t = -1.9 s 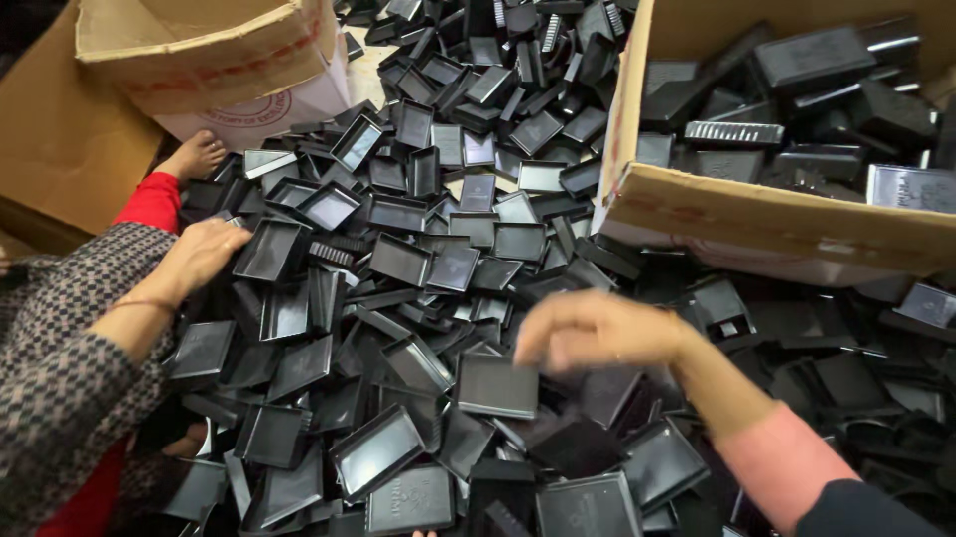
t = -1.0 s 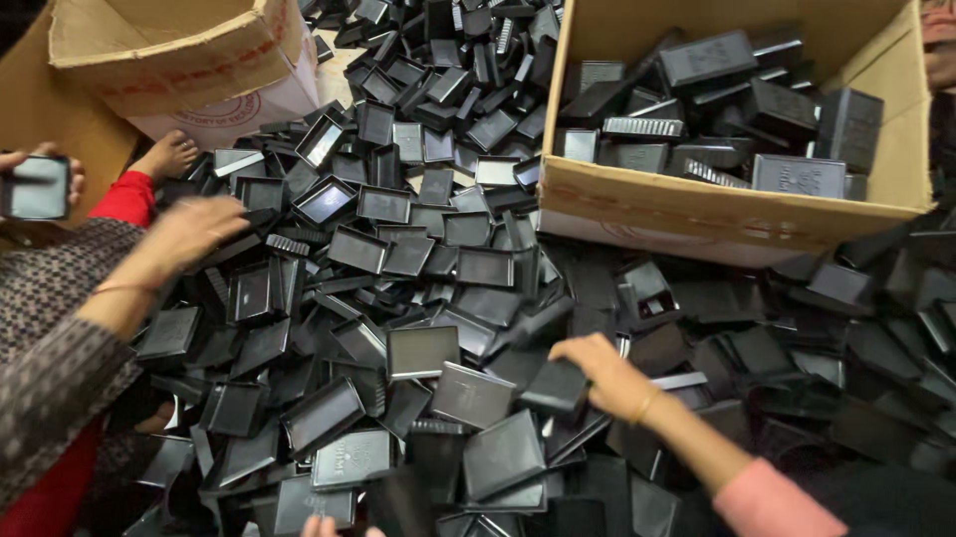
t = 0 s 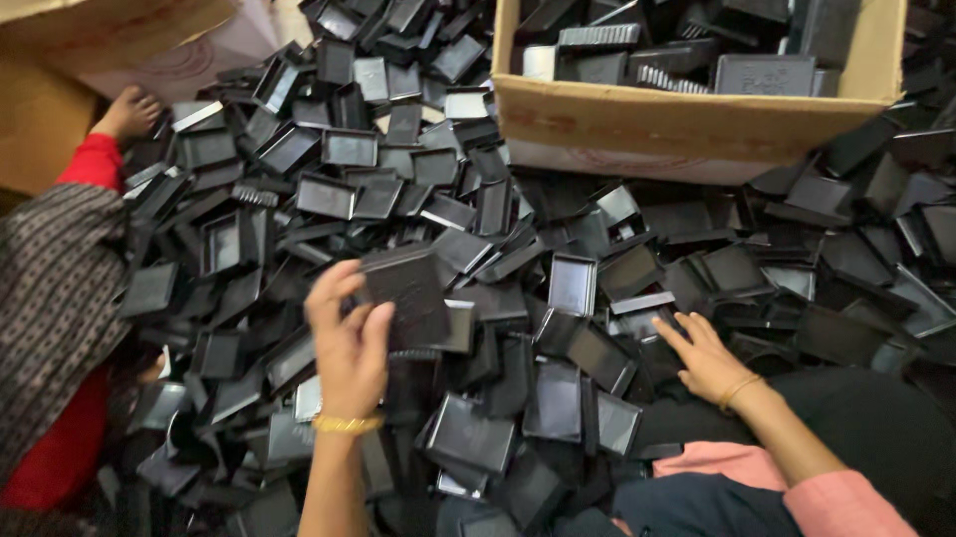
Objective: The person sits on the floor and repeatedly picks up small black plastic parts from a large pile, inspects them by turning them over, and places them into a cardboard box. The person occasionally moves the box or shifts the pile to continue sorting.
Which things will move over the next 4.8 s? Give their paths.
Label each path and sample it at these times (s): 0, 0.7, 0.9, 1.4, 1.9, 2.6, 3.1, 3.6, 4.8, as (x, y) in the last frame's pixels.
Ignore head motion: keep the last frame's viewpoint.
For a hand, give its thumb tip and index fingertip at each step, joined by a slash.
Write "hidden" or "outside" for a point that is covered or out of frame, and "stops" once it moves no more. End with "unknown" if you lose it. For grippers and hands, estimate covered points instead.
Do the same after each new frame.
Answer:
black plastic case half: (406, 298) (511, 482) (589, 516) (606, 498) outside hidden hidden hidden hidden
black ribbed plastic cover: hidden (663, 367) (640, 476) (620, 497) (584, 535) hidden hidden hidden hidden
black plastic tray: hidden outside outside outside outside (557, 498) (619, 531) (569, 515) outside
black ribbed plastic cover: hidden hidden hidden hidden hidden hidden (676, 424) (643, 440) (592, 481)
left hand: (392, 298)/(360, 267) (453, 449)/(492, 420) (550, 476)/(587, 446) (570, 480)/(606, 451) (523, 484)/(528, 495) outside/(570, 512) (573, 517)/(575, 490) (508, 447)/(533, 394) (571, 448)/(544, 461)
right hand: (664, 371)/(631, 293) (648, 423)/(665, 327) outside/(636, 451) outside/(619, 464) outside/(592, 536) (595, 392)/(560, 353) (658, 414)/(658, 372) (653, 485)/(655, 405) (610, 523)/(603, 480)

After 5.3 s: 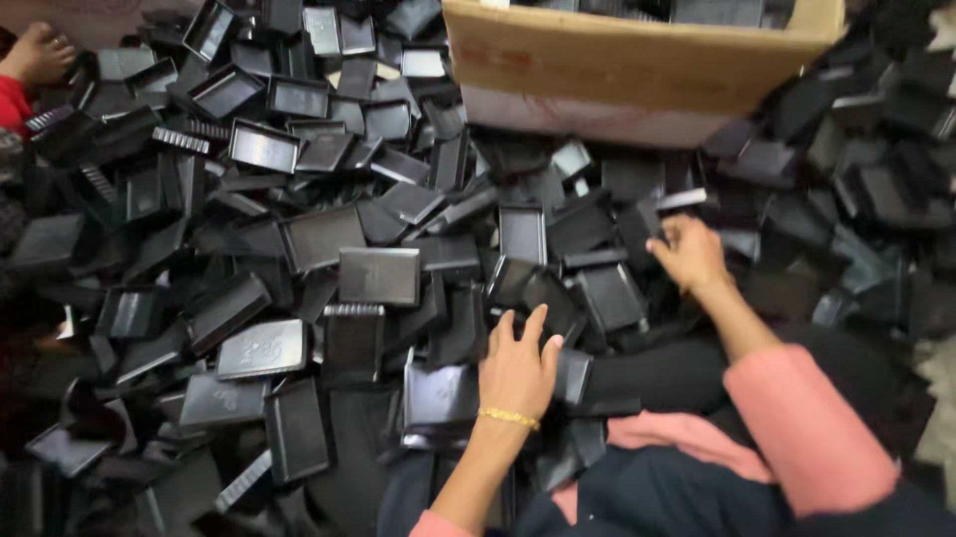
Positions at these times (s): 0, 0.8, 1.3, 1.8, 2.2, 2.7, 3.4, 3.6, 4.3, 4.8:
black plastic tray: hidden (511, 386) (541, 395) (558, 390) (569, 436) (536, 311) (559, 259) (509, 363) (515, 404) (549, 374)
black ribbed plastic cover: hidden hidden (563, 360) (569, 382) (575, 425) hidden hidden hidden hidden hidden
left hand: (556, 342)/(540, 310) (496, 393)/(453, 322) (522, 353)/(536, 329) (506, 353)/(543, 332) (519, 358)/(532, 372) (482, 322)/(489, 306) (567, 276)/(532, 260) (480, 363)/(467, 317) (467, 391)/(530, 362) (516, 364)/(527, 316)
right hand: (617, 225)/(643, 194) (587, 267)/(561, 215) (588, 404)/(589, 358) (571, 448)/(587, 375) (614, 452)/(573, 432) (579, 299)/(580, 281) (575, 211)/(570, 155) (561, 205)/(547, 161) (555, 293)/(574, 263) (599, 407)/(626, 348)

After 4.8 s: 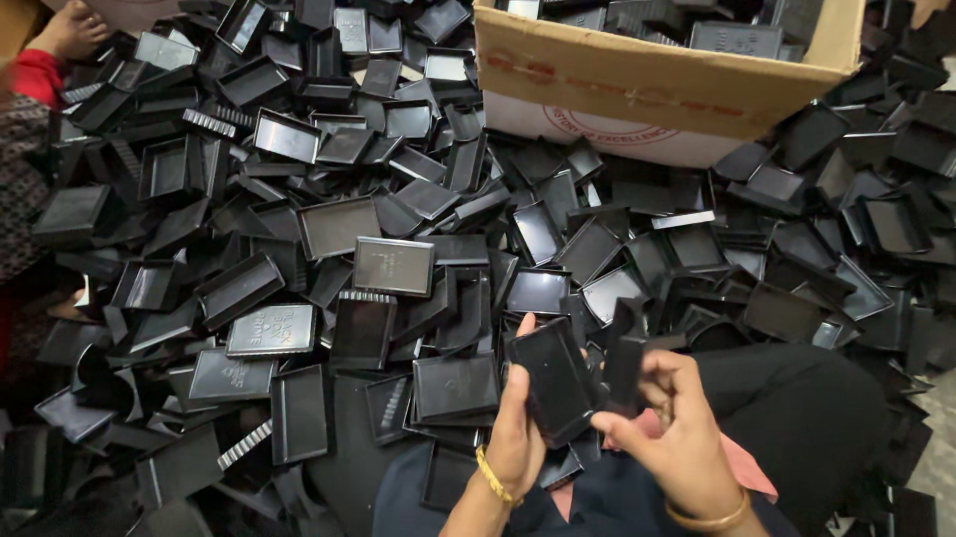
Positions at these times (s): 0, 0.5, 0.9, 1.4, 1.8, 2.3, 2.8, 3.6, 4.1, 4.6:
black plastic tray: (553, 380) (558, 431) (529, 430) hidden hidden hidden hidden hidden hidden hidden
black ribbed plastic cover: (624, 358) (569, 420) (536, 415) hidden hidden hidden hidden hidden hidden hidden
black plastic tray: hidden hidden hidden hidden (492, 426) (456, 421) (511, 439) (513, 388) (535, 459) (509, 387)
black plastic cover: hidden hidden hidden hidden hidden (526, 419) (561, 441) (538, 391) (547, 452) (538, 387)
left hand: (520, 368)/(534, 322) (531, 384)/(541, 359) (502, 384)/(480, 392) (423, 350)/(407, 333) (436, 380)/(479, 349) (408, 382)/(441, 342) (489, 380)/(537, 367) (509, 380)/(510, 336) (512, 403)/(511, 389) (453, 339)/(514, 319)
right hand: (600, 417)/(630, 361) (581, 452)/(555, 408) (549, 455)/(557, 421) (510, 316)/(472, 292) (544, 387)/(535, 359) (539, 392)/(543, 343) (565, 401)/(572, 363) (529, 448)/(540, 372) (568, 463)/(527, 409) (545, 435)/(555, 354)

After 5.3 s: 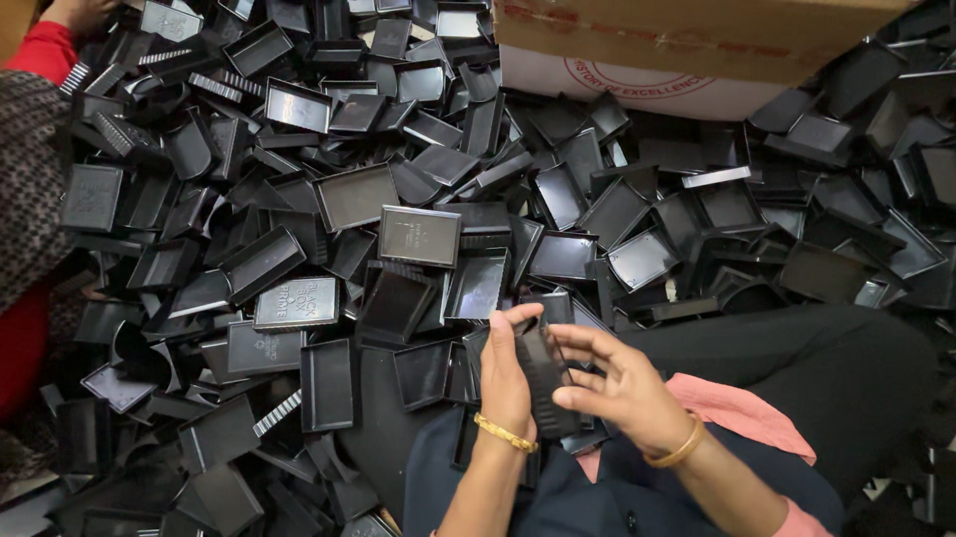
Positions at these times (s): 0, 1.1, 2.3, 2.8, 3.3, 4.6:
black embossed plastic lid: (420, 236) (420, 236) (420, 236) (420, 236) (488, 265) (511, 244)
black plastic case half: hidden hidden hidden hidden (413, 318) (486, 304)
left hand: (492, 318)/(539, 311) (512, 274)/(497, 256) (495, 327)/(471, 354) (437, 274)/(400, 227) (375, 297)/(368, 283) (416, 299)/(436, 299)
right hand: (555, 401)/(547, 337) (552, 309)/(527, 264) (548, 406)/(549, 372) (563, 187)/(554, 176) (496, 303)/(502, 260) (520, 298)/(526, 289)

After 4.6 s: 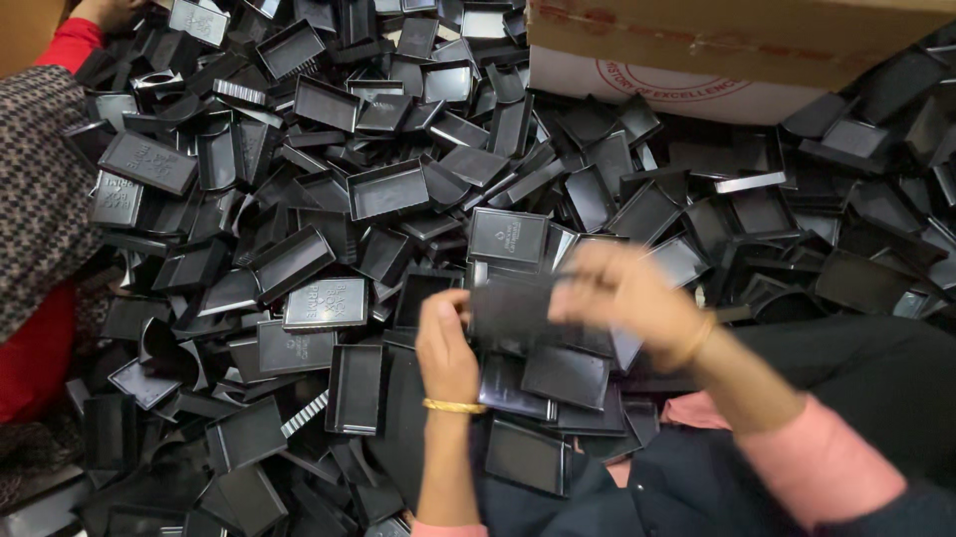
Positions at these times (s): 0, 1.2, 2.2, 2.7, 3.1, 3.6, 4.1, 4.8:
black plastic case half: (515, 309) (492, 344) (541, 403) (600, 86) hidden hidden hidden hidden
black ribbed plastic cover: hidden (589, 317) (547, 389) (605, 77) hidden hidden hidden hidden
black plastic tray: hidden hidden (563, 286) (563, 286) (521, 303) (555, 349) (554, 373) (588, 18)
black ribbed plastic cover: hidden hidden hidden hidden hidden (581, 329) (559, 366) (590, 17)
left hand: (443, 302)/(461, 303) (499, 325)/(469, 281) (482, 324)/(506, 338) (522, 258)/(512, 248) (504, 291)/(499, 257) (548, 318)/(555, 286) (519, 312)/(553, 311) (467, 311)/(463, 300)
right hand: (552, 304)/(557, 295) (588, 363)/(610, 293) (578, 419)/(551, 382) (696, 113)/(665, 100) (572, 237)/(563, 200) (577, 380)/(590, 326) (579, 403)/(565, 356) (661, 87)/(648, 73)

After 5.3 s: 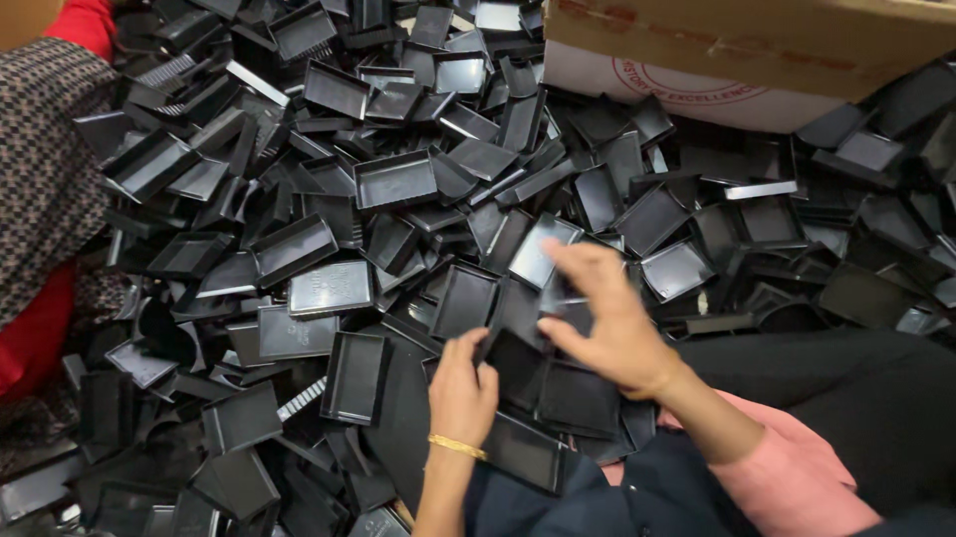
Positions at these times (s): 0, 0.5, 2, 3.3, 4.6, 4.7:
black embossed plastic lid: (544, 251) (544, 251) (544, 251) (549, 365) hidden hidden
black plastic tray: (396, 179) (396, 179) (396, 179) (539, 381) hidden hidden
black plastic tray: hidden hidden hidden hidden (476, 347) (508, 343)
left hand: (489, 361)/(483, 331) (484, 323)/(494, 302) (457, 209)/(434, 202) (493, 305)/(510, 323) (465, 341)/(450, 301) (502, 351)/(482, 300)
right hand: (546, 327)/(547, 261) (559, 398)/(583, 377) (633, 136)/(615, 109) (575, 406)/(557, 375) (595, 286)/(599, 259) (580, 320)/(594, 288)

